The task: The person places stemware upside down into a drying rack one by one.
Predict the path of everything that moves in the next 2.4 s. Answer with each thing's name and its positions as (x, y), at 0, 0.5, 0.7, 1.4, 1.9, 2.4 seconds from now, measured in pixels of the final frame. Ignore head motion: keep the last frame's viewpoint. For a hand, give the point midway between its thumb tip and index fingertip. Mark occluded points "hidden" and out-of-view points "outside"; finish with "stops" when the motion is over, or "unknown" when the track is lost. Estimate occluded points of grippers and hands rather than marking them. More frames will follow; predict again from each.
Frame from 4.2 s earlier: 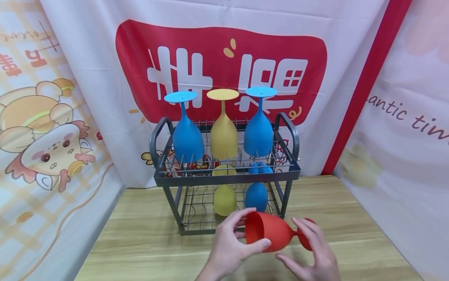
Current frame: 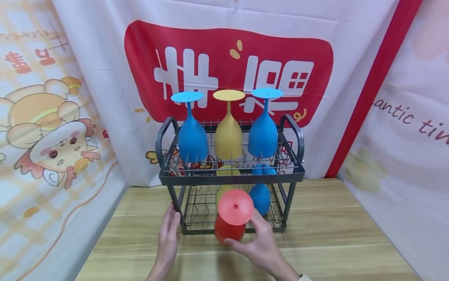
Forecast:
red plastic wine glass: (232, 222) (217, 218) (212, 216) (205, 208) (200, 199) (200, 197)
right hand: (225, 220) (211, 218) (206, 215) (201, 206) (196, 200) (196, 199)

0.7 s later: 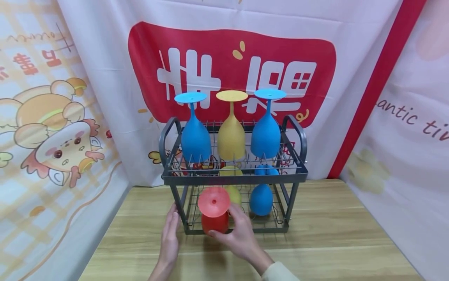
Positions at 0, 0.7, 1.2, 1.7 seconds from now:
red plastic wine glass: (215, 215) (208, 208) (203, 199) (203, 198)
right hand: (209, 214) (204, 206) (199, 200) (199, 199)

